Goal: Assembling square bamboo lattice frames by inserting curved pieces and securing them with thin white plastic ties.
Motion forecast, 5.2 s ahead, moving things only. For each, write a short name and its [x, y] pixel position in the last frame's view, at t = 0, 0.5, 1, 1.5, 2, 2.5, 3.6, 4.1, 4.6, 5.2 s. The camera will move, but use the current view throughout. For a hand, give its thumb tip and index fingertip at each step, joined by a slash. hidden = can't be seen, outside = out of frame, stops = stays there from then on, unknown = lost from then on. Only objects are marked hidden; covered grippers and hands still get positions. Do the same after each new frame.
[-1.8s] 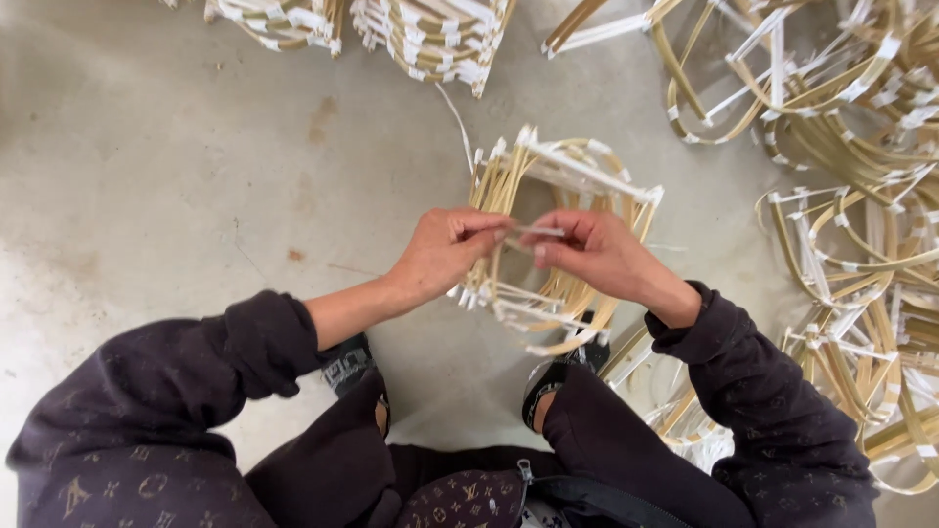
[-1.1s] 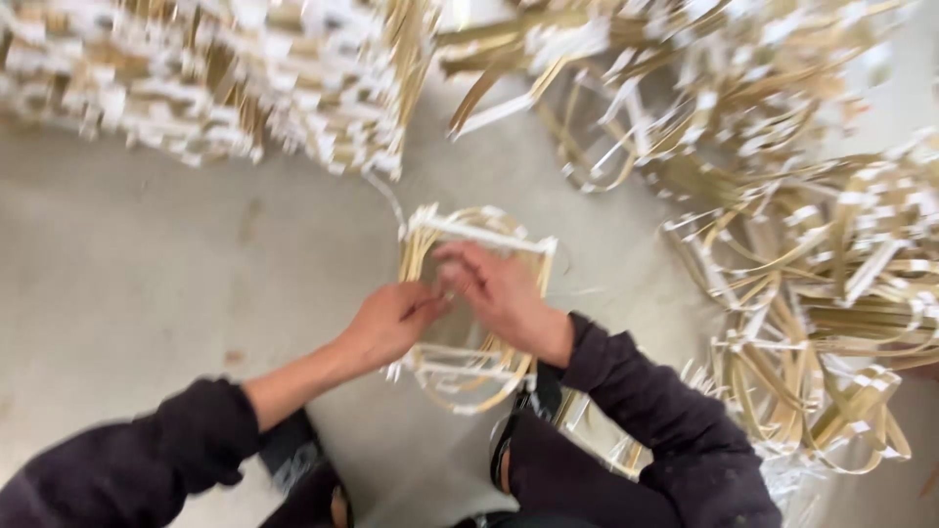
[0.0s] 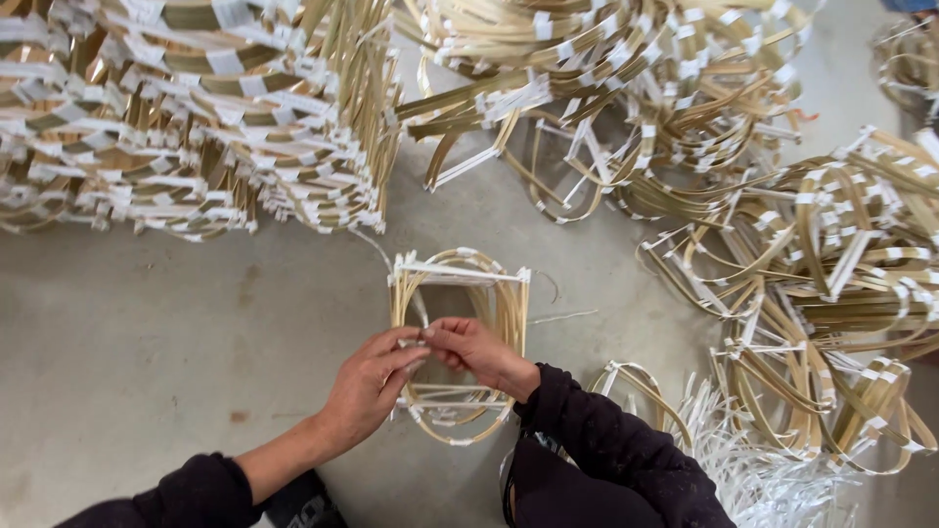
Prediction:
thin white plastic tie: [423, 331] [430, 329] [421, 330] [424, 310] [426, 324] [414, 322] [407, 327] [404, 329] [409, 321] [406, 313]
left hand: [411, 367]/[425, 350] [378, 320]/[399, 340] [387, 297]/[377, 326] [420, 315]/[416, 336] [434, 341]/[447, 330] [404, 331]/[404, 331] [399, 331]/[397, 326] [403, 333]/[394, 335] [397, 338]/[395, 323] [458, 440]/[481, 410]
right hand: [430, 332]/[428, 342] [457, 306]/[452, 315] [466, 304]/[466, 317] [426, 330]/[420, 321] [414, 345]/[412, 340] [420, 339]/[416, 334] [414, 326]/[409, 329] [415, 329]/[407, 328] [428, 316]/[422, 306] [448, 308]/[435, 294]

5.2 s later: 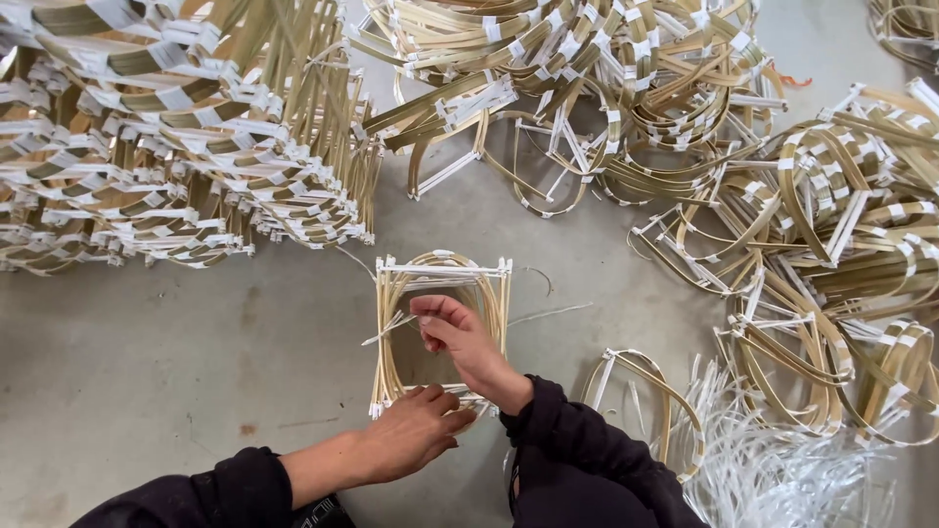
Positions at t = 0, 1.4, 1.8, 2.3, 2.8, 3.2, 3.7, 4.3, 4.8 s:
thin white plastic tie: [546, 312] [546, 312] [505, 339] [505, 344] [511, 336] [512, 321] [524, 321] [526, 339] [524, 340]
left hand: [450, 450]/[471, 417] [442, 360]/[443, 353] [445, 342]/[448, 336] [434, 345]/[435, 340] [448, 345]/[449, 348] [421, 362]/[420, 360] [471, 349]/[449, 354] [519, 354]/[531, 345] [509, 354]/[512, 351]
right hand: [426, 320]/[413, 307] [486, 321]/[505, 281] [505, 314]/[513, 289] [514, 348]/[519, 343] [539, 336]/[531, 338] [542, 315]/[532, 316] [584, 312]/[578, 311] [527, 338]/[521, 326] [528, 311]/[524, 297]

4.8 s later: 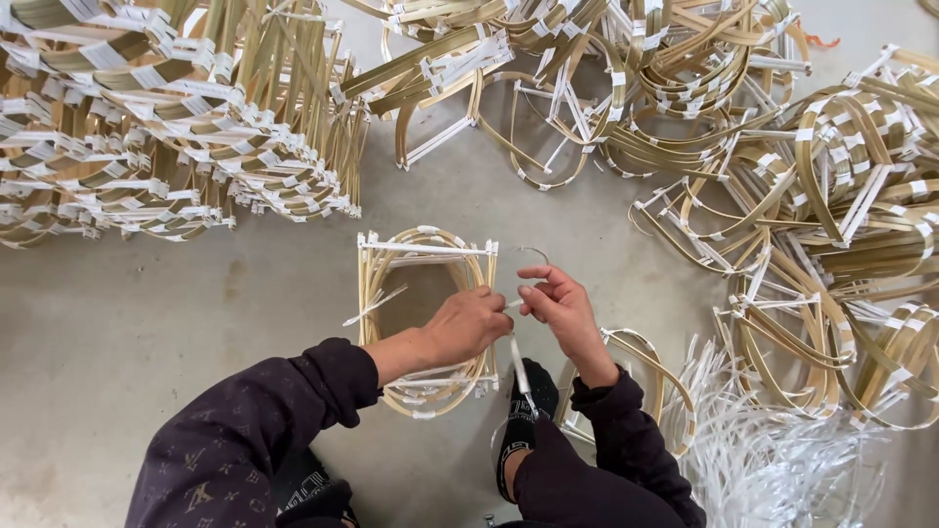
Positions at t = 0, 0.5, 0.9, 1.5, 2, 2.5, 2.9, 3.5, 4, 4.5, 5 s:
thin white plastic tie: [512, 323] [509, 323] [504, 310] [497, 302] [488, 299] [488, 320] [494, 317] [489, 310] [527, 295] [521, 298] [516, 295]
left hand: [502, 333]/[506, 330] [509, 328]/[508, 335] [487, 333]/[501, 326] [472, 306]/[481, 324] [461, 302]/[468, 317] [465, 303]/[468, 324] [466, 293]/[474, 326] [476, 295]/[469, 322] [528, 300]/[517, 316] [504, 314]/[497, 309] [499, 303]/[495, 306]
right hand: [523, 290]/[520, 275] [501, 323]/[503, 325] [513, 304]/[501, 312] [501, 295]/[489, 299] [492, 302]/[479, 304] [497, 302]/[484, 297] [544, 283]/[539, 294] [548, 279]/[542, 285] [500, 322]/[497, 311] [517, 305]/[511, 303] [519, 302]/[511, 296]

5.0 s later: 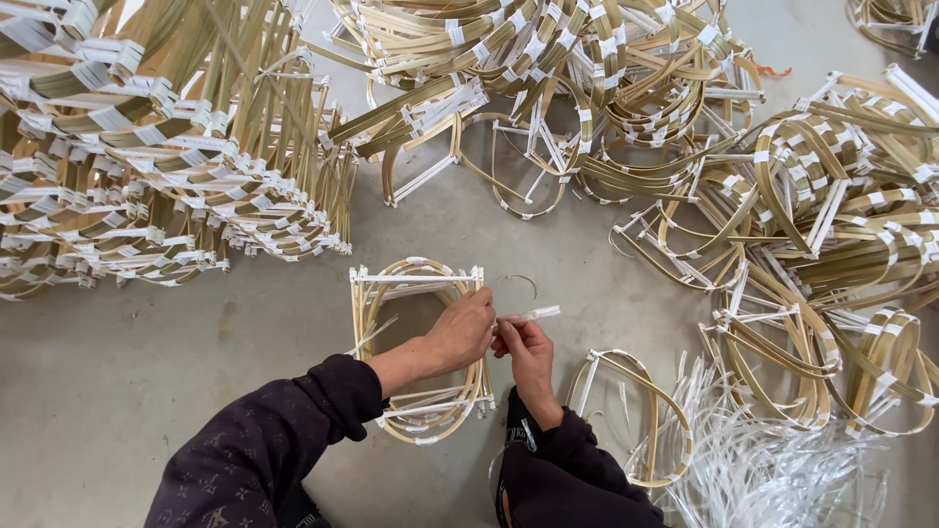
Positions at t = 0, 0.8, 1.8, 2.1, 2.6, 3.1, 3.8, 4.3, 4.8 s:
stacked bundle of bamboo frames: [420, 349] [420, 349] [420, 349] [428, 346] [372, 367] [383, 381] [388, 378] [367, 374] [366, 377]
thin white plastic tie: [368, 337] [368, 337] [376, 342] [378, 343] [351, 311] [370, 324] stops
thin white plastic tie: [503, 321] [491, 333] [485, 344] [492, 342] [453, 383] [406, 433] [400, 426] stops
left hand: [487, 330]/[483, 333] [484, 331]/[485, 324] [427, 305]/[416, 245] [420, 282]/[432, 266] [434, 321]/[460, 304] [253, 377]/[299, 396] [287, 378]/[318, 381] [342, 317]/[348, 314] [339, 324]/[352, 308]
right hand: [506, 327]/[499, 322] [497, 334]/[483, 333] [528, 327]/[532, 318] [514, 360]/[509, 355] [494, 336]/[488, 330] [478, 308]/[467, 308] [458, 311]/[438, 319] [490, 331]/[478, 329] [486, 338]/[477, 334]

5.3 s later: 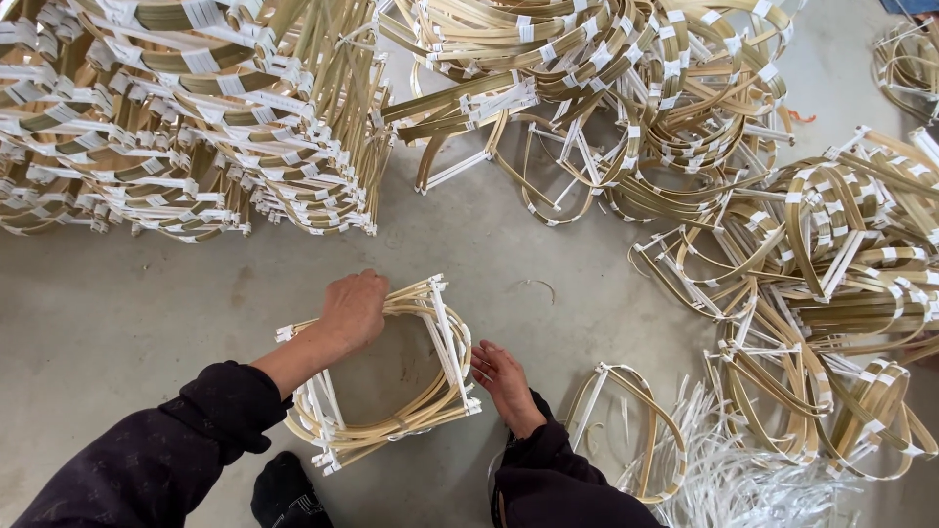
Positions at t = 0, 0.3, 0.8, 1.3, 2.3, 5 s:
stacked bundle of bamboo frames: [380, 373] [379, 372] [376, 372] [379, 369] [354, 360] hidden
left hand: [371, 307]/[375, 298] [370, 306]/[376, 293] [369, 306]/[373, 294] [313, 342]/[265, 276] [296, 391]/[280, 367] unknown
right hand: [492, 347]/[481, 342] [490, 350]/[480, 342] [493, 346]/[485, 338] [521, 362]/[517, 353] unknown

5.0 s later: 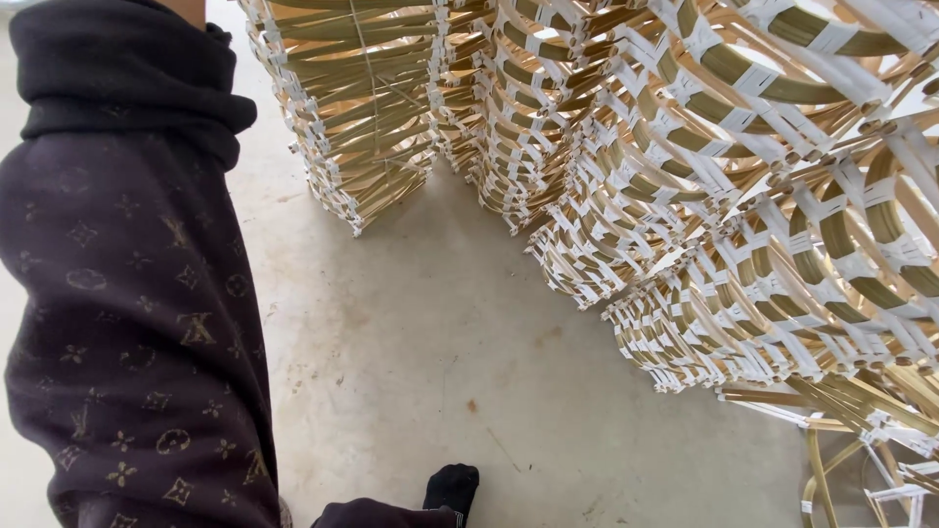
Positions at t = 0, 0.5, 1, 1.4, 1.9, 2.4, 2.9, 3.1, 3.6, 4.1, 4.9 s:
pair of long white plastic ties: hidden hidden hidden hidden hidden outside outside outside [629, 501] [643, 479] [630, 455]
D-shaped bamboo frame piece: hidden hidden hidden outside outside outside outside outside outside outside [633, 466]

